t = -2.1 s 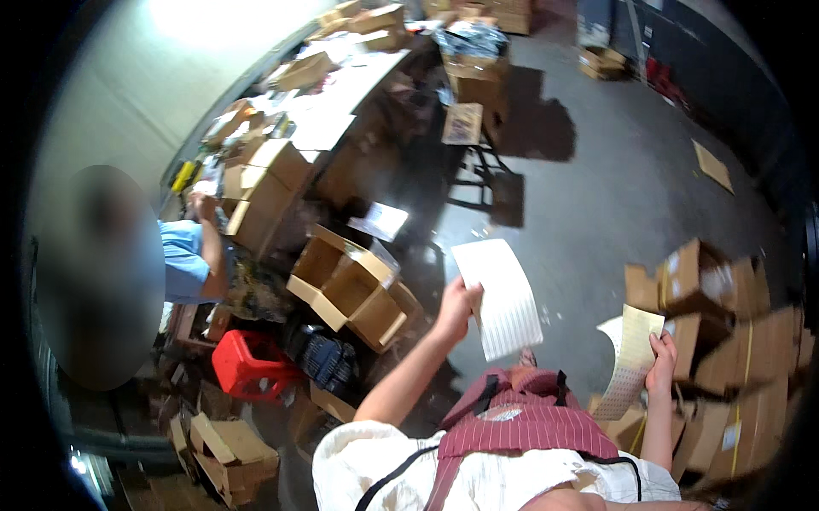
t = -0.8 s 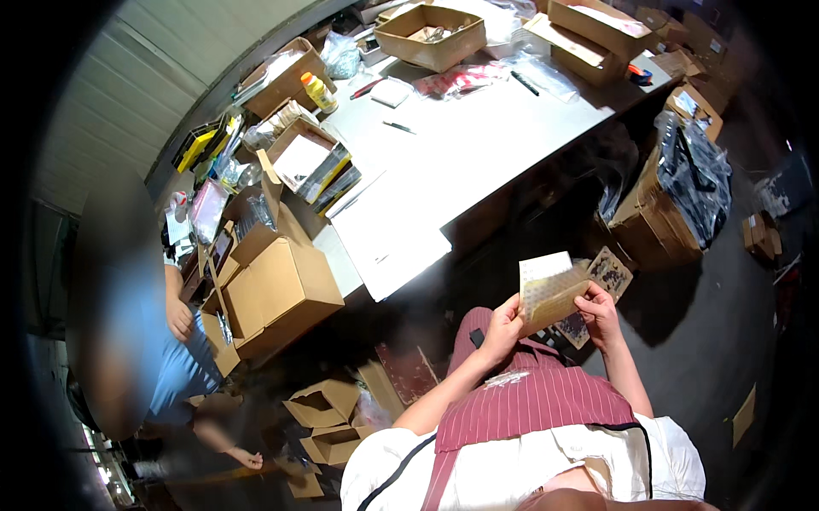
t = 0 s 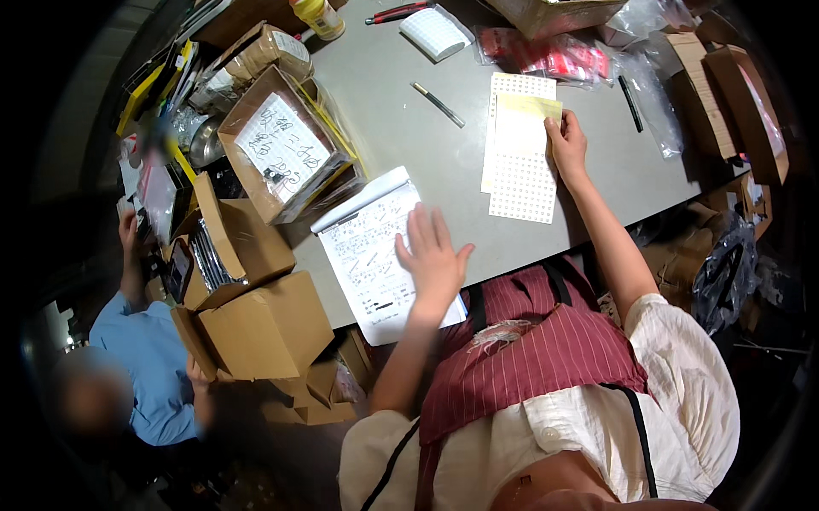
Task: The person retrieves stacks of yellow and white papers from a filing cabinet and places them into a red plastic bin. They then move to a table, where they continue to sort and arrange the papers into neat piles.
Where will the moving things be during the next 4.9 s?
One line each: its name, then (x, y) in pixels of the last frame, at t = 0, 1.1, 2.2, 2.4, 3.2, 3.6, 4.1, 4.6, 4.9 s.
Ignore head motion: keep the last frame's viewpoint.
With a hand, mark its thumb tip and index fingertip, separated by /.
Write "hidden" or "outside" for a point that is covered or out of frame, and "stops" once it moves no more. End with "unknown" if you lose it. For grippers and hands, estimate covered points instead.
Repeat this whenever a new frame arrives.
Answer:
yellow sticker sheet with blank top: (525, 158) (555, 165) (554, 173) (571, 158) (544, 148) (549, 142) (549, 142) (554, 155) (564, 163)
yellow sticker sheet with blank bottom: (495, 134) (516, 129) (518, 128) (534, 112) (492, 115) (496, 116) (496, 116) (496, 116) (492, 132)
white notepad with handwriting: (384, 255) (379, 260) (442, 227) (445, 199) (434, 170) (491, 158) stops
left hand: (467, 245)/(436, 214) (443, 321)/(432, 306) (478, 292)/(474, 282) (468, 263)/(471, 253) (475, 178)/(457, 165) (631, 202)/(625, 138) (695, 319)/(708, 288) (491, 190)/(470, 171) (500, 175)/(497, 171)
right hand: (549, 119)/(552, 114) (548, 107)/(546, 106) (575, 105)/(566, 98) (585, 101)/(576, 94) (525, 98)/(518, 91) (539, 139)/(541, 107) (546, 123)/(550, 100) (536, 154)/(538, 117) (542, 149)/(539, 129)

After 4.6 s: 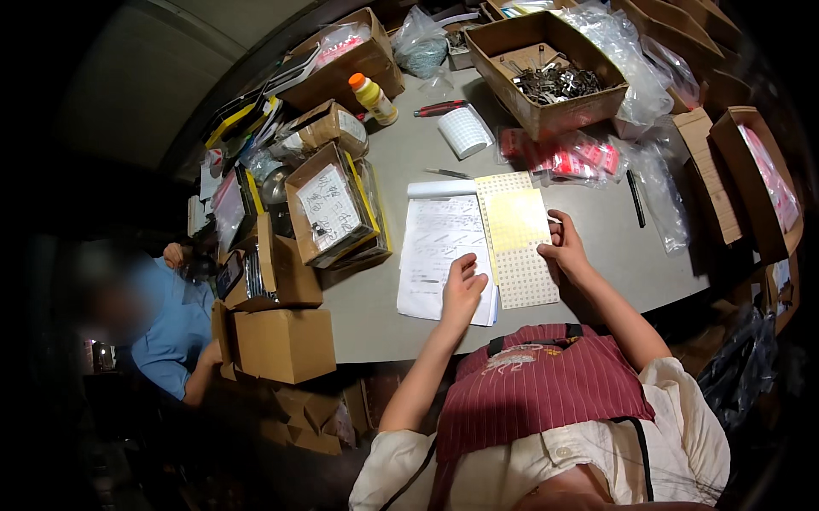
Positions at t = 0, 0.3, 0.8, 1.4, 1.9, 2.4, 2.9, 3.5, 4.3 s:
yellow sticker sheet with blank top: (522, 247) (521, 253) (527, 245) (547, 235) stops
yellow sticker sheet with blank bottom: (488, 215) (483, 225) (479, 247) (481, 238) (468, 236) (486, 239) (486, 239) (464, 234) (456, 236)
left hand: (485, 275)/(473, 257) (497, 263)/(498, 259) (466, 257)/(475, 258) (453, 259)/(455, 253) (447, 257)/(446, 254) (464, 265)/(460, 263) (465, 265)/(461, 262) (442, 259)/(441, 256) (425, 258)/(434, 253)
right hand: (539, 247)/(547, 212) (543, 242)/(544, 224) (553, 239)/(553, 236) (568, 226)/(566, 219) (568, 226)/(567, 218) (567, 226)/(565, 220) (567, 228)/(566, 220) (575, 220)/(567, 220) (572, 224)/(572, 215)

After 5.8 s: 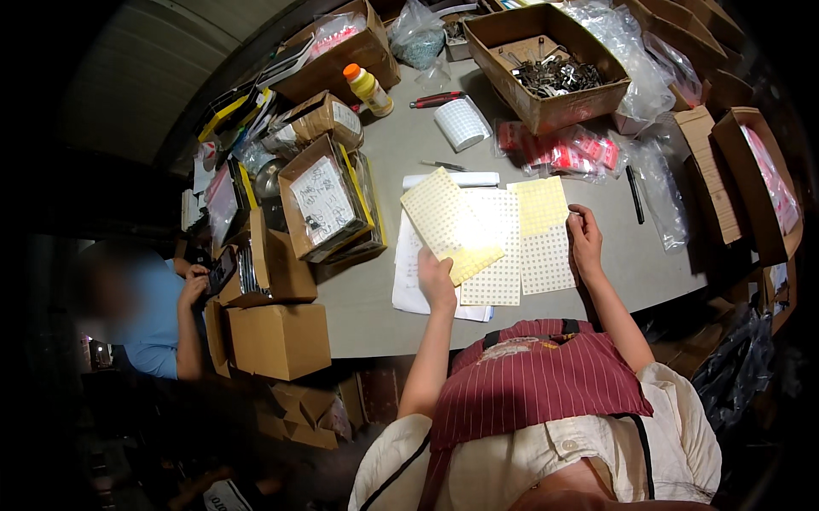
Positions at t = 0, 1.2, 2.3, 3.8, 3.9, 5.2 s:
yellow sticker sheet with blank top: (544, 235) (544, 235) (550, 236) (544, 259) (543, 260) (534, 268)
left hand: (447, 263)/(434, 244) (427, 241)/(409, 228) (446, 218)/(449, 207) (525, 260)/(533, 245) (524, 260)/(532, 245) (516, 250)/(513, 245)
right hand: (571, 217)/(570, 209) (571, 219)/(571, 210) (576, 230)/(580, 210) (560, 260)/(558, 221) (560, 259)/(557, 224) (558, 255)/(556, 242)

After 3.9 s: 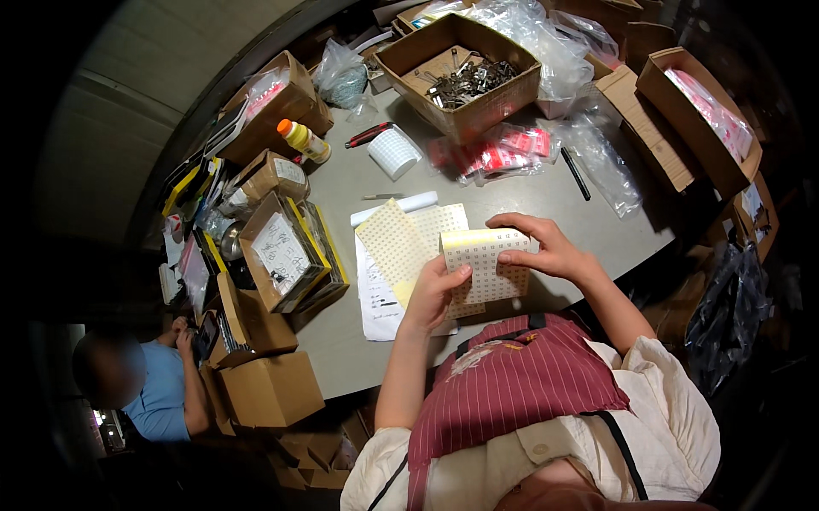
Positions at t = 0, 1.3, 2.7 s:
yellow sticker sheet with blank top: (488, 263) (479, 273) (471, 279)
left hand: (468, 268)/(476, 251) (457, 261)/(455, 256) (454, 260)/(452, 258)
right hand: (503, 258)/(494, 225) (500, 254)/(497, 243) (493, 248)/(490, 236)

